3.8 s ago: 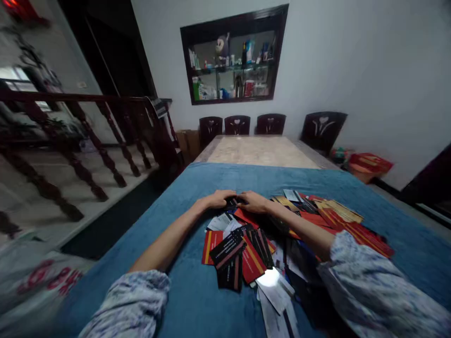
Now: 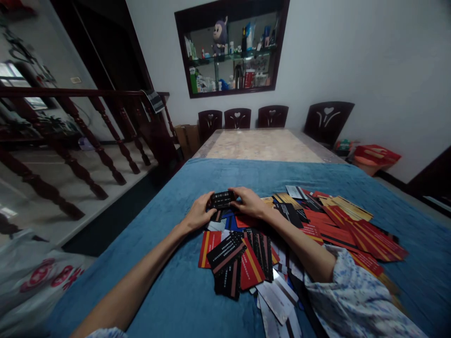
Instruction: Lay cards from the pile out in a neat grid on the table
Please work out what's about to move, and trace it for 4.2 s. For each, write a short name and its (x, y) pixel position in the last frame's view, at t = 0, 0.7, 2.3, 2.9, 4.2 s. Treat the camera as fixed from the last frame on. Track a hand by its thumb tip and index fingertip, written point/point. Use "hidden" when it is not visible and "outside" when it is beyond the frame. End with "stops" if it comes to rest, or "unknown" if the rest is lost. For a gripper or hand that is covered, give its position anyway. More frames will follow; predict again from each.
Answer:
black card with white text: (222, 200) (225, 190) (235, 169) stops
left hand: (213, 210)/(216, 193) (213, 197)/(220, 184) unknown
right hand: (232, 203)/(226, 192) (235, 198)/(234, 189) (240, 175)/(241, 168) (241, 175)/(241, 169) (256, 177)/(250, 177)

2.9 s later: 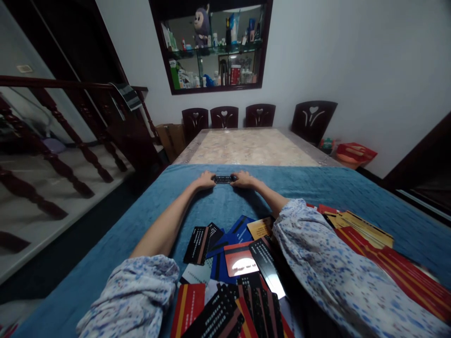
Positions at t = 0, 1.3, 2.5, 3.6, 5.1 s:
silver-white card: (197, 272) (197, 272) (197, 272) (180, 275) (160, 275)
left hand: (213, 185)/(217, 178) (204, 200)/(210, 190) (182, 277)/(200, 275) (161, 287)/(178, 269) (145, 288)/(155, 277)
right hand: (230, 184)/(230, 177) (249, 191)/(241, 190) (206, 268)/(199, 264) (207, 272)/(200, 264) (178, 281)/(179, 273)

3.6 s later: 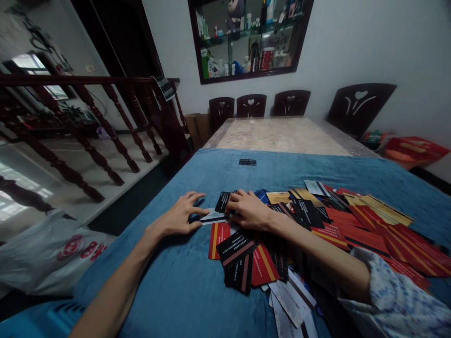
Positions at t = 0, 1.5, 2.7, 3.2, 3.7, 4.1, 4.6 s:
silver-white card: (214, 217) (200, 215) (203, 205) (203, 205) (203, 205) (204, 204) (216, 193)
left hand: (200, 222)/(212, 215) (191, 221)/(196, 217) (192, 206)/(197, 205) (195, 210)/(200, 201) (195, 215)/(201, 200) (196, 212)/(202, 197) (208, 201)/(213, 188)
right hand: (232, 219)/(227, 214) (212, 220)/(212, 217) (214, 208)/(208, 199) (213, 210)/(209, 199) (215, 213)/(212, 200) (213, 211)/(214, 199) (226, 201)/(226, 191)

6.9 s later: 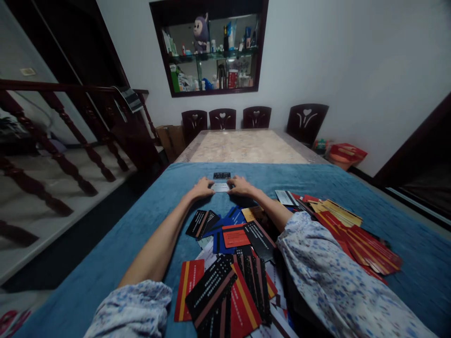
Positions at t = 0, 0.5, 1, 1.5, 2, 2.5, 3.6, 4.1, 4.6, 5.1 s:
red card with black stripe: (236, 237) (236, 237) (236, 237) (236, 237) (236, 237) (236, 237) (231, 239) (227, 230) stops
right hand: (227, 193)/(227, 187) (227, 193)/(228, 187) (227, 192)/(229, 188) (232, 192)/(229, 185) (240, 210)/(232, 206) (241, 231)/(233, 228) (242, 246)/(236, 240) (238, 231)/(233, 233) (242, 230)/(236, 232) (241, 229)/(239, 232)

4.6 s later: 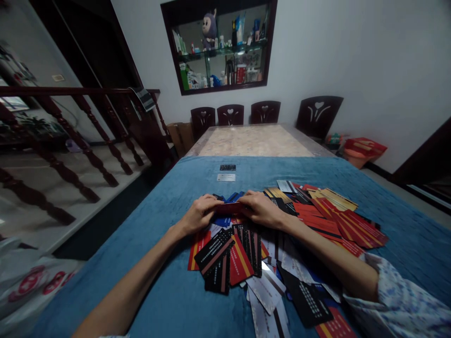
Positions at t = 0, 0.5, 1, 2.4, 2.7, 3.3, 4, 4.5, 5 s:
left hand: (215, 210)/(226, 206) (214, 209)/(225, 207) (219, 211)/(225, 209) (218, 209)/(221, 208) (219, 208)/(223, 203) (219, 211)/(225, 199) (219, 211)/(224, 197) (219, 211)/(224, 196) (219, 212)/(224, 193)
right hand: (243, 210)/(238, 212) (242, 209)/(241, 212) (239, 198)/(237, 199) (244, 205)/(237, 205) (244, 205)/(237, 204) (242, 209)/(235, 199) (241, 213)/(234, 198) (242, 211)/(235, 197) (241, 209)/(235, 194)

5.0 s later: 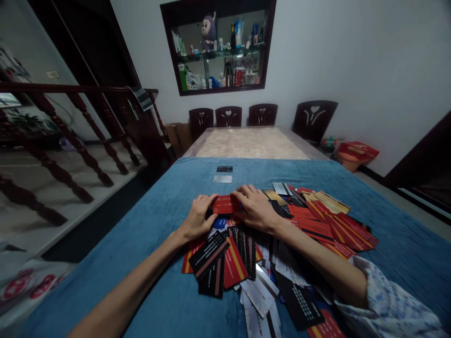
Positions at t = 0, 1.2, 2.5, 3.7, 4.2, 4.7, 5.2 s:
red card with black stripe: (225, 205) (238, 186) (243, 179) (244, 180) (245, 179) (247, 179) hidden
left hand: (215, 214)/(220, 196) (230, 195)/(233, 180) (236, 186)/(239, 178) (237, 183)/(238, 182) (236, 182)/(239, 181) (237, 181)/(242, 180) (257, 189)/(264, 181)
right hand: (237, 211)/(230, 197) (246, 193)/(244, 184) (249, 186)/(250, 180) (250, 184)/(250, 180) (251, 184)/(250, 180) (266, 178)/(262, 175) (286, 192)/(279, 189)

